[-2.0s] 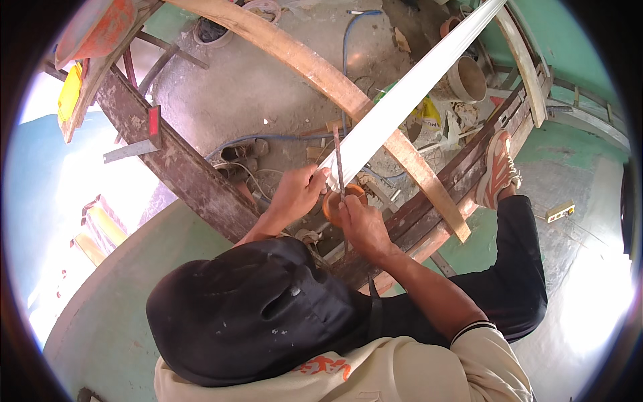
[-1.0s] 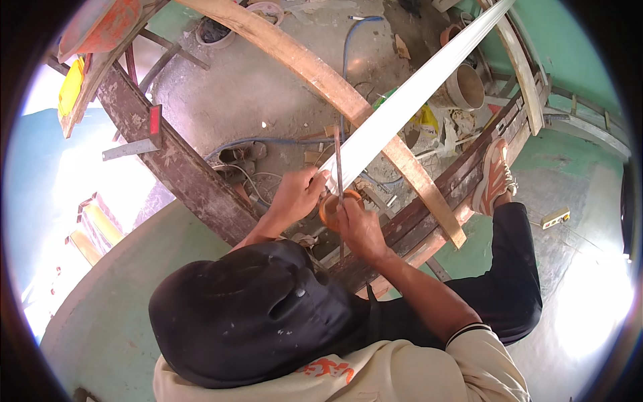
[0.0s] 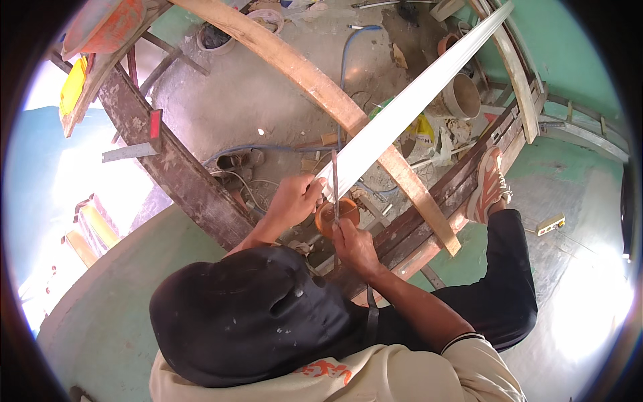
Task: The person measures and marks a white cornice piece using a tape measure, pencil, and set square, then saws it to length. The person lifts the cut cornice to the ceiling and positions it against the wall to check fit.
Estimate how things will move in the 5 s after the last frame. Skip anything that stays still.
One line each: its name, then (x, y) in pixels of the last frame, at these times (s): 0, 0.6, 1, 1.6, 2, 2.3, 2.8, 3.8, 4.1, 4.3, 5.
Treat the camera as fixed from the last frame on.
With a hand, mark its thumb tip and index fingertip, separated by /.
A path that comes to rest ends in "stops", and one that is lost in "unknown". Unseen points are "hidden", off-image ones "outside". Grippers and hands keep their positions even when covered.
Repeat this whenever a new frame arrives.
thin hacksaw blade: (336, 203) (337, 201) (336, 186) (336, 186) (338, 203) (339, 195) (340, 199) (337, 199) (338, 199) (338, 203) (337, 190)

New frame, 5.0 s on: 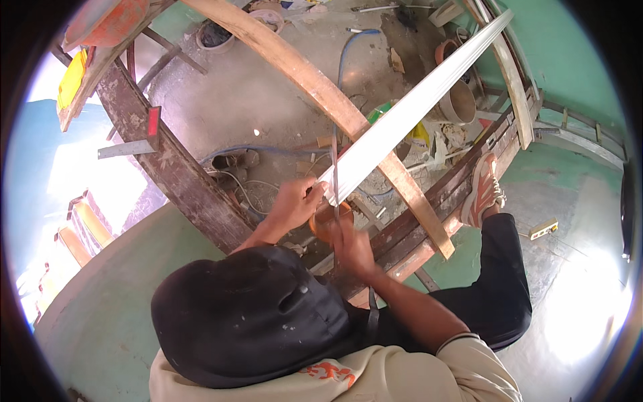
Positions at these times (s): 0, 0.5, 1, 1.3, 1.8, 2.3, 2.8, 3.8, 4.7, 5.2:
long white cornice: (411, 108) (416, 107) (412, 106) (413, 107) (413, 107) (414, 106) (413, 106) (415, 106) (422, 101) (422, 101)
thin hacksaw blade: (336, 194) (337, 210) (335, 185) (335, 187) (333, 188) (334, 211) (334, 184) (333, 214) (315, 237) (315, 224)
small white cornice offcut: hidden hidden hidden hidden hidden hidden hidden hidden (319, 167) (281, 139)
left hand: (324, 184)/(317, 193) (326, 185)/(318, 193) (324, 186)/(317, 194) (325, 184)/(318, 194) (324, 184)/(317, 193) (324, 183)/(315, 194) (323, 184)/(315, 192) (323, 184)/(316, 194) (318, 175)/(312, 188) (276, 144)/(268, 151)
right hand: (332, 231)/(337, 234) (333, 233)/(336, 236) (331, 227)/(336, 231) (331, 227)/(335, 231) (331, 225)/(336, 228) (330, 235)/(334, 238) (329, 221)/(333, 223) (328, 234)/(333, 238) (321, 254)/(326, 255) (323, 253)/(331, 253)

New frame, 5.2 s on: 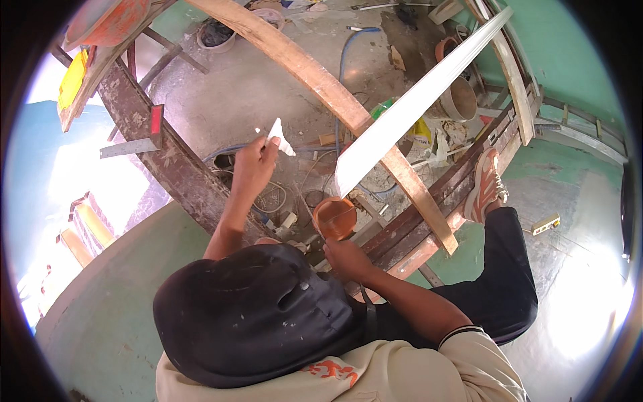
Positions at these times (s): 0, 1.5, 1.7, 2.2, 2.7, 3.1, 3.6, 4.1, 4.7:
thin hacksaw blade: (316, 221) (221, 215) (230, 217) hidden hidden hidden hidden hidden hidden
small white cornice offcut: (280, 138) (251, 111) (251, 111) (251, 111) (251, 111) (251, 111) (251, 111) hidden hidden
left hand: (277, 142)/(268, 149) (133, 188)/(127, 183) (135, 187)/(128, 181) (145, 196)/(141, 190) (154, 138)/(144, 127) outside (497, 124)/(470, 94) (617, 170)/(600, 144) (548, 67)/(537, 74)
right hand: (326, 250)/(334, 249) (253, 222)/(243, 205) (255, 224)/(251, 215) (237, 230)/(236, 218) (321, 231)/(329, 225) (521, 210)/(519, 192) (544, 140)/(542, 145) (587, 197)/(576, 189) (559, 80)/(555, 79)

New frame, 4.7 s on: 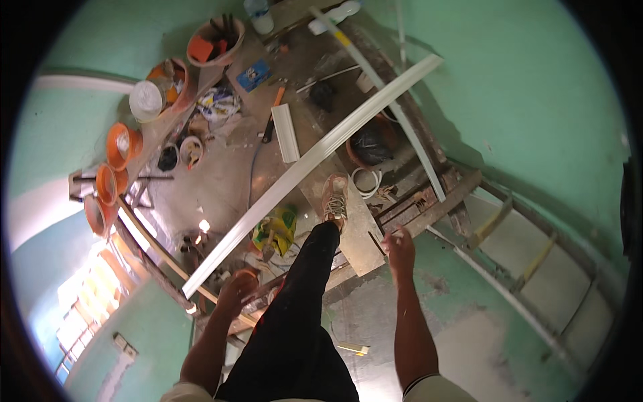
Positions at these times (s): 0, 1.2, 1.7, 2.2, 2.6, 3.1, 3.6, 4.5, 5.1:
long white cornice: (309, 161) (316, 186) (351, 197) (361, 206) (386, 170) (441, 61) hidden hidden hidden
left hand: (242, 278)/(248, 275) (252, 217)/(250, 221) (200, 251)/(200, 235) (89, 222)/(103, 194) unknown
right hand: (388, 235)/(397, 226) (376, 104)/(378, 105) (425, 116)/(417, 105) (605, 181)/(586, 148) unknown

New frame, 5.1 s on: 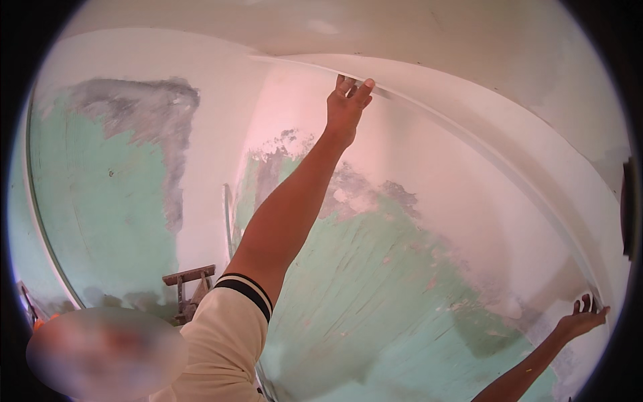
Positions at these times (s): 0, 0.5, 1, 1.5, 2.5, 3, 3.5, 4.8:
long white cornice: (487, 151) (564, 184) (575, 150) (572, 143) (485, 81) (479, 81) (502, 91) (565, 137)
left hand: (369, 81)/(369, 77) (349, 69)/(351, 63) (361, 59)/(364, 49) (369, 60)/(373, 46) (428, 68)/(382, 56) (429, 70)/(383, 58) (428, 66)/(380, 54) (402, 61)/(363, 49)
right hand: (607, 306)/(601, 302) (618, 258)/(614, 280) unknown

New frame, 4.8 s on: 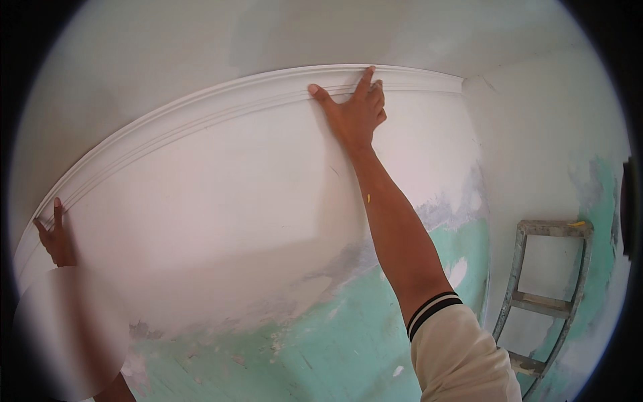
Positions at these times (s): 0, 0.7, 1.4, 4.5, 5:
long white cornice: (206, 106) (210, 105) (209, 106) (170, 109) (192, 107)
left hand: (58, 203)/(38, 218) (56, 203)/(38, 215) (59, 202)/(40, 217) (67, 192)/(41, 214) (51, 214)/(37, 218)

